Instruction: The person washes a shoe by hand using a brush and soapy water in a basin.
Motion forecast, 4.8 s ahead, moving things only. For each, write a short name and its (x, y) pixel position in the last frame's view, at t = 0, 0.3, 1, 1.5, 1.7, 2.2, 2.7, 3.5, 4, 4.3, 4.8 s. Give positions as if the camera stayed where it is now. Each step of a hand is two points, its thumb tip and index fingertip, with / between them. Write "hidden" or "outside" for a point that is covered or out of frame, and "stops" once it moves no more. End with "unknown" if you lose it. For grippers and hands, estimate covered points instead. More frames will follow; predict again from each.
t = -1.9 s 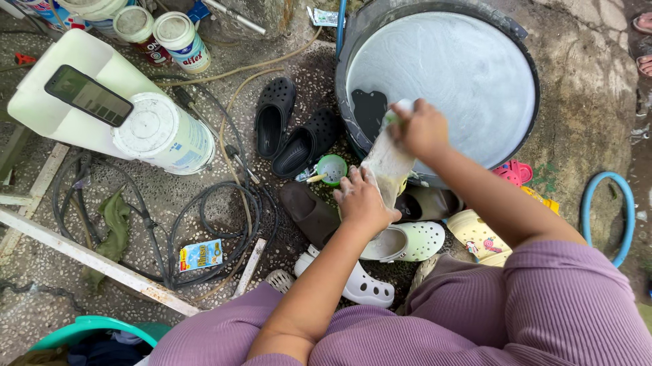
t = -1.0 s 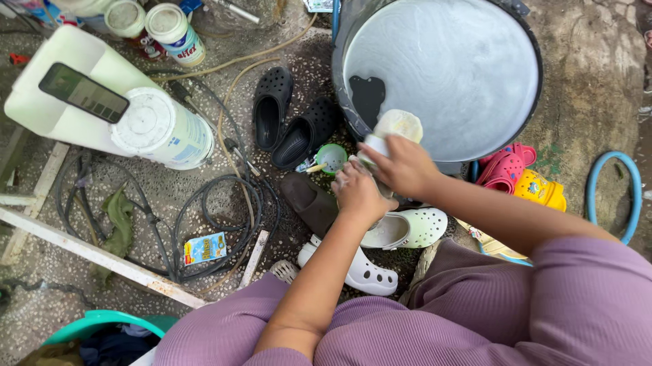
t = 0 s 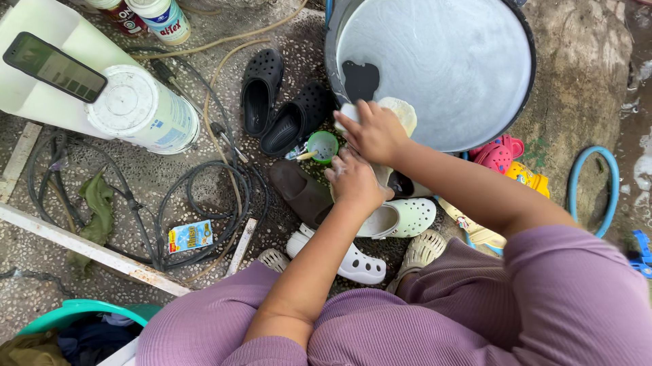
cream clog: (390, 132) (381, 143) (379, 142) (382, 140) (383, 146) (381, 152) (389, 144) (378, 146) stops
green and white scrub brush: (349, 116) (402, 158) (394, 141) (378, 139) (402, 91) (386, 97) (359, 123) (404, 124) (393, 109) (397, 87) (393, 96)
right hand: (348, 138)/(336, 115) (392, 176)/(379, 152) (390, 161)/(378, 138) (379, 160)/(369, 137) (392, 105)/(394, 86) (383, 115)/(379, 94) (362, 147)/(354, 126) (396, 143)/(398, 123) (388, 131)/(390, 112) (389, 95)/(391, 77) (388, 112)/(385, 87)

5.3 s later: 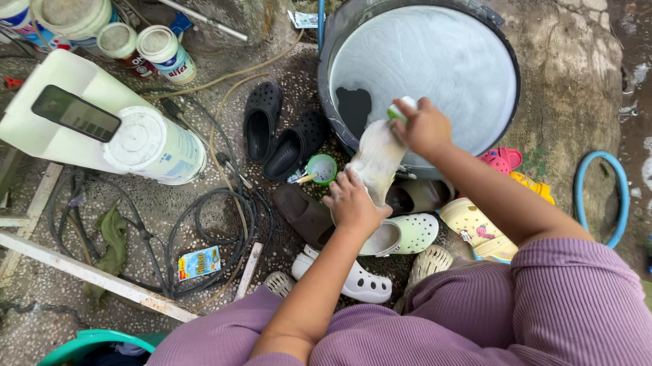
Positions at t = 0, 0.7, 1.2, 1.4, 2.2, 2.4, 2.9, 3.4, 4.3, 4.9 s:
cream clog: (374, 166) (370, 166) (343, 158) (309, 162) (364, 118) (367, 125) (362, 176) (376, 186) (375, 186) (375, 181)
green and white scrub brush: (401, 110) (368, 151) (401, 153) (392, 174) (391, 146) (376, 119) (359, 150) (366, 144) (370, 157) (387, 112)
left hand: (387, 211)/(345, 170) (387, 210)/(347, 167) (369, 168)/(329, 168) (337, 158)/(305, 181) (348, 149)/(327, 117) (350, 146)/(342, 141) (336, 205)/(347, 181) (378, 194)/(351, 171) (363, 193)/(358, 169) (359, 191)/(357, 171)
right hand: (388, 130)/(395, 113) (369, 171)/(357, 148) (411, 142)/(399, 141) (402, 159)/(383, 163) (396, 141)/(386, 132) (378, 126)/(378, 100) (364, 167)/(356, 132) (372, 157)/(358, 125) (371, 177)/(357, 161) (377, 125)/(375, 108)

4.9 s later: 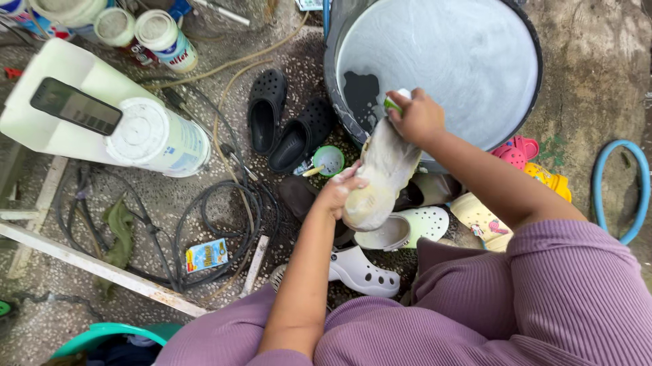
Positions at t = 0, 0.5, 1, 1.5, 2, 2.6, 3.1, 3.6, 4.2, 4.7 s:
green and white scrub brush: (396, 102) (392, 136) (381, 170) (391, 158) (406, 138) (390, 148) (385, 121) (401, 108) (390, 156) (373, 167)
right hand: (386, 116)/(384, 98) (388, 156)/(380, 136) (383, 185)/(375, 165) (381, 185)/(372, 167) (400, 158)/(394, 146) (387, 172)/(376, 158) (380, 143)/(372, 123) (391, 119)/(390, 97) (386, 179)/(377, 158) (370, 188)/(357, 169)

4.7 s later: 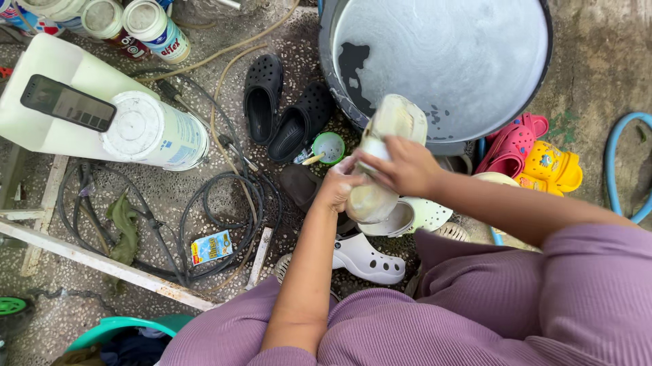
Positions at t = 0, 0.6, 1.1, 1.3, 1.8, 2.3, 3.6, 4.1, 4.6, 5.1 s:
green and white scrub brush: (373, 154) (400, 166) (403, 169) (414, 105) (378, 135) (372, 148) (388, 136) (408, 151) (399, 166) (388, 175)
left hand: (368, 177)/(364, 152) (368, 179)/(363, 149) (365, 179)/(359, 149) (366, 176)/(362, 148) (394, 173)/(348, 129) (387, 163)/(365, 141) (394, 169)/(359, 139) (384, 147)/(348, 135) (371, 147)/(379, 130) (371, 148)/(370, 130)
right hand: (371, 176)/(356, 156) (394, 190)/(377, 170) (396, 189)/(381, 170) (403, 126)/(404, 110) (378, 155)/(363, 136) (373, 162)/(354, 141) (386, 152)/(379, 130) (400, 157)/(403, 131) (389, 184)/(387, 157) (379, 190)/(373, 168)

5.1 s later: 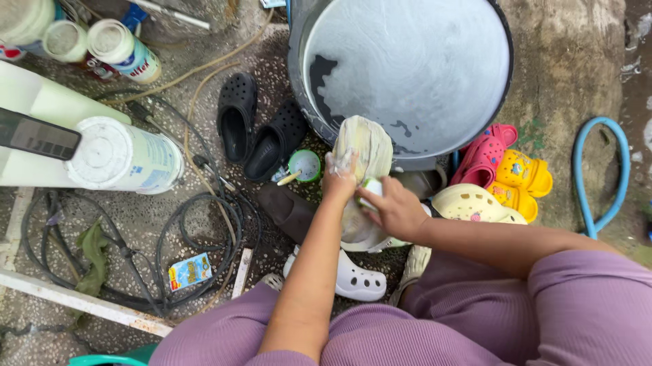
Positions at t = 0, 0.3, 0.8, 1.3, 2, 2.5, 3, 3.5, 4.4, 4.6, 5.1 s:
cream clog: (362, 178) (363, 178) (366, 182) (364, 182) (364, 182) (362, 183) (365, 183) (365, 182) (369, 176) (370, 175) (373, 171)
green and white scrub brush: (371, 193) (388, 104) (381, 103) (374, 113) (379, 128) (367, 135) (368, 126) (358, 147) (371, 104) (368, 171) (367, 177)
left hand: (355, 164)/(353, 146) (355, 156)/(336, 151) (353, 163)/(357, 146) (358, 169)/(359, 147) (347, 170)/(353, 149) (349, 158)/(344, 149) (353, 168)/(351, 148) (353, 169)/(344, 150) (356, 160)/(343, 147) (353, 156)/(343, 149) (359, 153)/(349, 149)
right hand: (363, 209)/(356, 187) (376, 115)/(381, 94) (370, 124)/(371, 100) (367, 131)/(366, 107) (371, 150)/(367, 136) (361, 161)/(357, 135) (363, 147)/(359, 124) (354, 168)/(350, 139) (358, 114)/(368, 92) (354, 176)/(363, 152) (356, 189)/(362, 164)

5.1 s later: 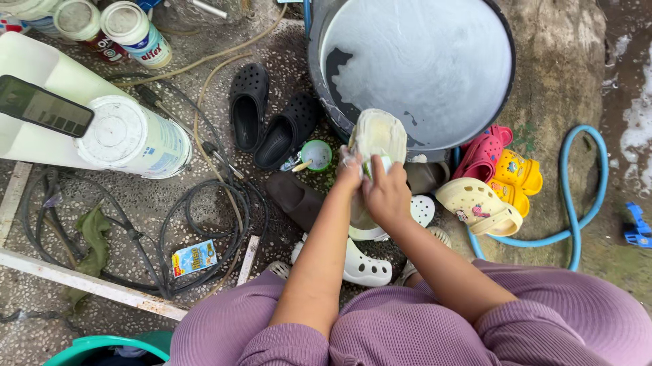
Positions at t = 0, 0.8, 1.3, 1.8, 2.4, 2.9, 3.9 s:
cream clog: (374, 168) (374, 173) (374, 166) (373, 174) (376, 188) (372, 182) (378, 183)
green and white scrub brush: (377, 168) (388, 103) (407, 121) (405, 142) (402, 132) (395, 135) (411, 147)
left hand: (361, 149)/(350, 146) (361, 154)/(344, 148) (363, 151)/(346, 141) (362, 164)/(360, 148) (382, 163)/(364, 141) (385, 167)/(361, 135) (388, 172)/(366, 143)
right hand: (365, 179)/(373, 155) (373, 112)/(383, 94) (392, 126)/(408, 109) (389, 148)/(405, 130) (396, 139)/(405, 123) (388, 138)/(397, 122) (399, 137)/(408, 127)

